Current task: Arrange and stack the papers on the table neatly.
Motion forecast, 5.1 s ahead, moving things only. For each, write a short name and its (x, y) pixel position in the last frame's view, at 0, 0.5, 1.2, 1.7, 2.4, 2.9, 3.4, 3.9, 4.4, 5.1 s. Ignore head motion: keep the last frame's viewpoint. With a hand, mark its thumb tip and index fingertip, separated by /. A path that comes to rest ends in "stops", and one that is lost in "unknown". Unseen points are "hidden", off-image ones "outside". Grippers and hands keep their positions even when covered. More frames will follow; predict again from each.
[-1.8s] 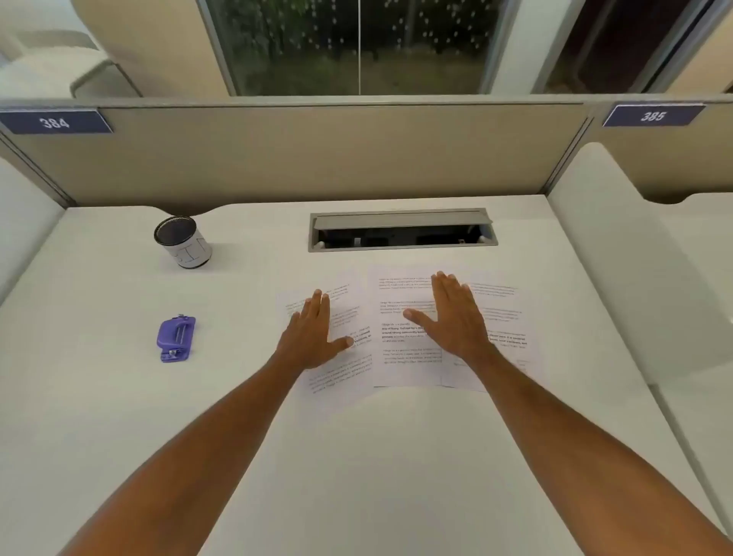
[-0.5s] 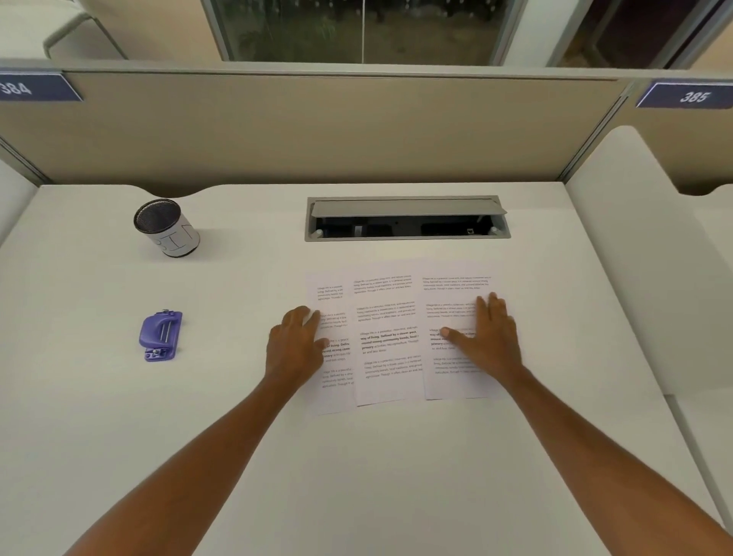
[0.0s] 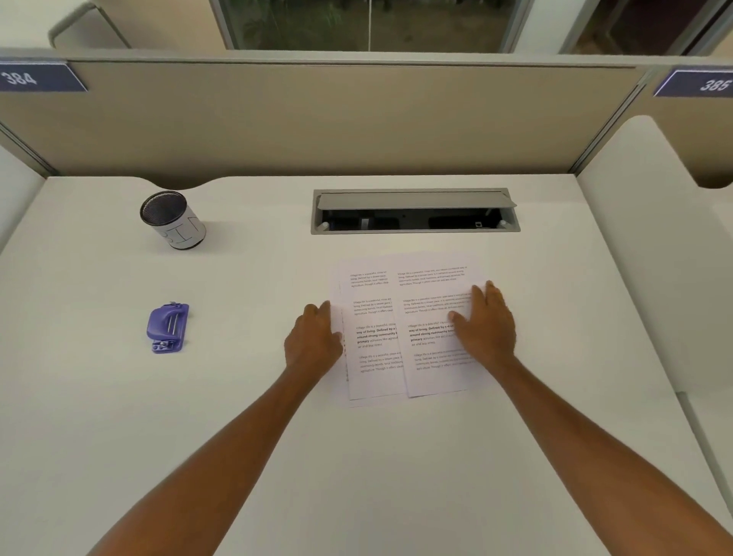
stack of printed white papers: (412, 324) (421, 323) (420, 323) (420, 323) (428, 322) (409, 301) (419, 278) (425, 281) (408, 274) (392, 247)
left hand: (336, 334)/(325, 310) (365, 331)/(354, 309) (390, 340)/(382, 324) (395, 359)/(390, 349) (390, 359)/(391, 348) (365, 308)/(351, 297) (375, 276)/(372, 258) (385, 279)/(382, 260) (369, 273)/(367, 261) (313, 260)/(305, 246)
right hand: (453, 312)/(480, 289) (463, 316)/(484, 313) (442, 321)/(461, 315) (447, 331)/(471, 319) (461, 323)/(463, 308) (450, 305)/(454, 288) (453, 290)/(458, 268) (442, 297)/(453, 274) (451, 301)/(456, 285) (454, 283)/(459, 262)

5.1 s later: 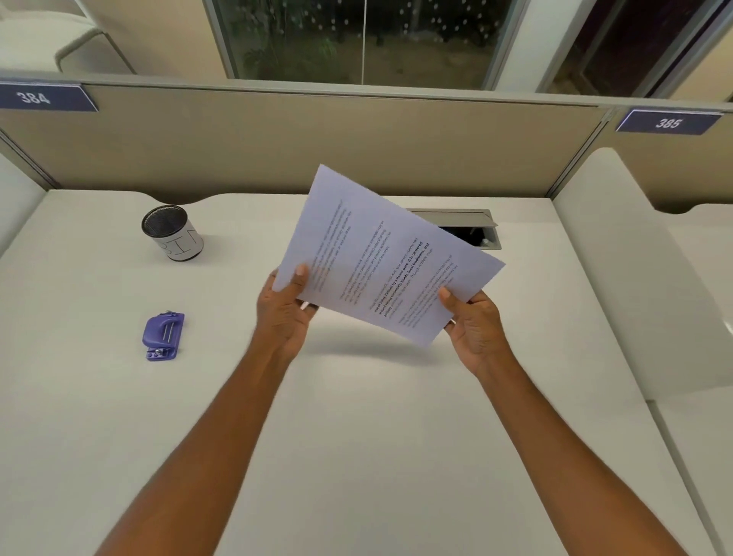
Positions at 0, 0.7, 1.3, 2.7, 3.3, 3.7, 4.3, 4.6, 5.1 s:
stack of printed white papers: (381, 259) (379, 311) (386, 308) (396, 253) (382, 280) (382, 290) (353, 247) (348, 238) (373, 261)
left hand: (308, 271)/(301, 258) (326, 294)/(324, 288) (332, 295)/(330, 285) (326, 296)/(318, 287) (355, 280)/(349, 264) (355, 290)/(349, 271) (332, 271)/(326, 253) (332, 273)/(322, 253) (302, 274)/(293, 261)
right hand: (438, 294)/(443, 275) (426, 315)/(433, 303) (426, 322)/(435, 300) (423, 280)/(428, 261) (412, 287)/(417, 271) (408, 297)/(413, 282) (422, 312)/(425, 296) (408, 297)/(414, 278) (438, 285)/(442, 270)

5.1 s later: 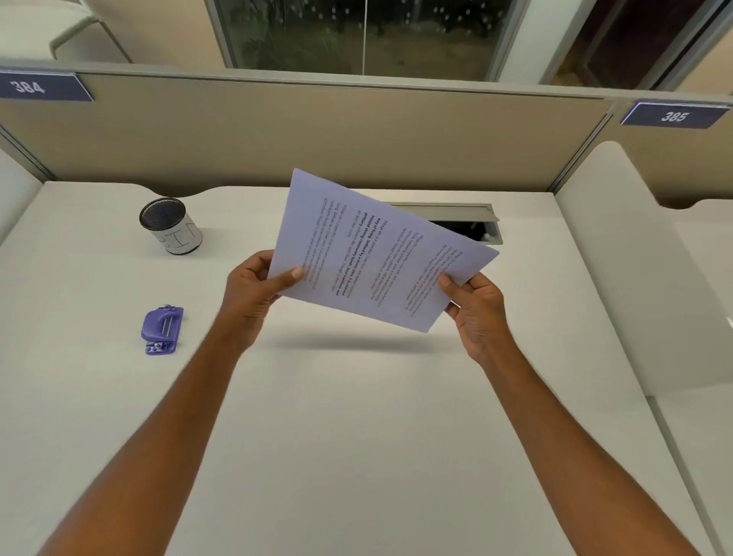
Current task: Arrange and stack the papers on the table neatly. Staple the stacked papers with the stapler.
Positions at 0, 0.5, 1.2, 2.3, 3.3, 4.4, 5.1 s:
stack of printed white papers: (373, 256) (376, 288) (378, 307) (389, 259) (370, 311) (363, 325) (378, 323)
purple hole punch (stapler): (163, 329) (163, 329) (163, 329) (163, 329) (163, 329) (153, 329) (234, 329)
left hand: (301, 268)/(293, 255) (321, 294)/(317, 276) (332, 310)/(327, 296) (340, 306)/(331, 286) (337, 309)/(339, 305) (151, 314)/(150, 319) (231, 319)/(233, 323)
right hand: (439, 280)/(443, 264) (438, 292)/(440, 278) (422, 316)/(429, 303) (402, 301)/(410, 278) (408, 312)/(409, 302) (388, 328)/(390, 318) (404, 327)/(407, 317)

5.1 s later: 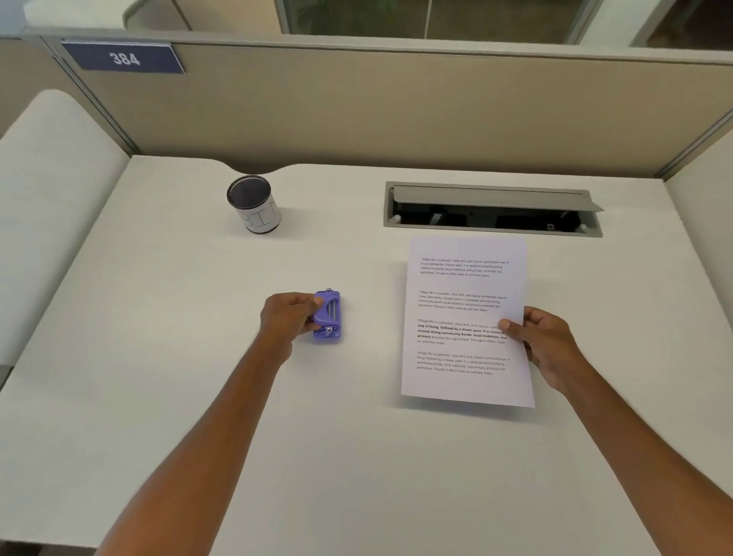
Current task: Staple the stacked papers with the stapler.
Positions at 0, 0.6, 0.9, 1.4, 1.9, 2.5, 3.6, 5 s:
stack of printed white papers: (466, 318) (509, 333) (509, 339) (498, 335) (489, 334) stops
purple hole punch (stapler): (325, 315) (422, 328) (433, 332) stops
left hand: (317, 303)/(317, 307) (414, 315)/(412, 318) (425, 320)/(421, 322) (428, 316)/(413, 318) (432, 320)/(419, 322) (438, 322)/(418, 323) (440, 323)/(365, 287) (499, 424)/(484, 369)
right hand: (499, 325)/(501, 314) (543, 341)/(543, 333) (542, 347)/(542, 338) (531, 341)/(532, 331) (522, 339)/(523, 329) (521, 341)/(523, 333) (543, 334)/(557, 322) (553, 367)/(561, 355)

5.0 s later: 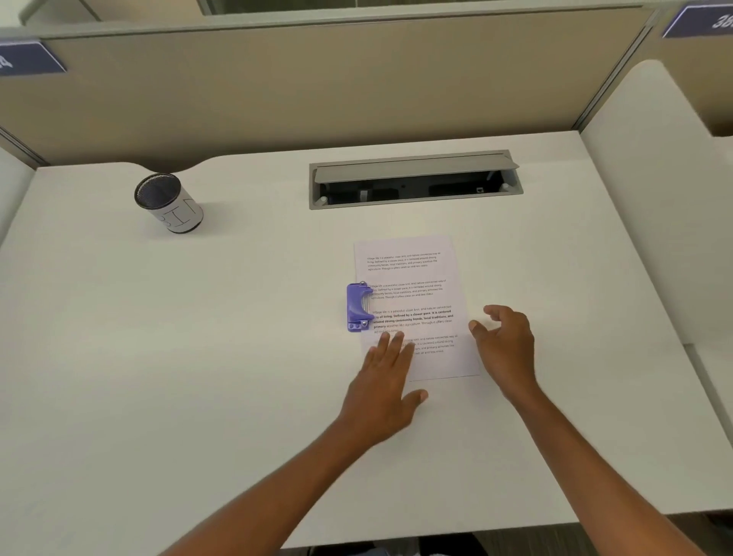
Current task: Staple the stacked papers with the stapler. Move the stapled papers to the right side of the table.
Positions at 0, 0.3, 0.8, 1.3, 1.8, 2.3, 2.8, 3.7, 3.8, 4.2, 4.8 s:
stack of printed white papers: (412, 305) (412, 305) (414, 306) (416, 302) (444, 295) (475, 283) (538, 273) (555, 266) (556, 265) (563, 258) (563, 258)
left hand: (423, 385)/(409, 335) (419, 399)/(409, 354) (414, 395)/(409, 356) (413, 393)/(412, 353) (363, 326)/(371, 325) (411, 276)/(411, 280) (490, 262)/(486, 268) (523, 250)/(518, 255) (516, 244)/(512, 252) (457, 252)/(454, 263) (350, 289)/(351, 292)
right hand: (476, 324)/(484, 311) (473, 333)/(483, 322) (461, 304)/(464, 307) (455, 303)/(458, 301) (483, 299)/(486, 296) (521, 287)/(523, 282) (585, 264)/(589, 259) (615, 245)/(625, 240) (618, 243)/(630, 239) (546, 265)/(549, 259) (396, 299)/(394, 306)

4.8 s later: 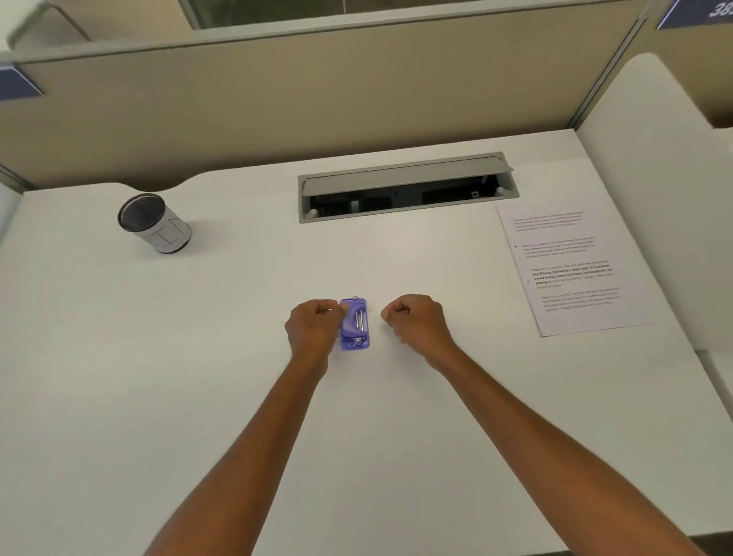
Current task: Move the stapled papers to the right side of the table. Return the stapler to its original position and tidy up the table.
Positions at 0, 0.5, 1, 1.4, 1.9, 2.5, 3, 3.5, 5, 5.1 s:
purple hole punch (stapler): (354, 322) (354, 323) (353, 325) (320, 319) (219, 326) (164, 346) stops
left hand: (341, 307)/(342, 310) (342, 318)/(346, 325) (343, 319)/(348, 324) (308, 310)/(313, 314) (200, 320)/(209, 322) (144, 338)/(153, 339) (145, 343)/(150, 343) (207, 335)/(207, 325) (363, 359)/(351, 297) (362, 359)/(353, 300)
right hand: (390, 315)/(388, 322) (371, 317)/(377, 328) (366, 320)/(376, 336) (332, 311)/(339, 324) (239, 322)/(238, 329) (184, 346)/(184, 352) (183, 349)/(183, 355) (277, 349)/(274, 338) (364, 344)/(369, 324) (363, 343)/(369, 323)

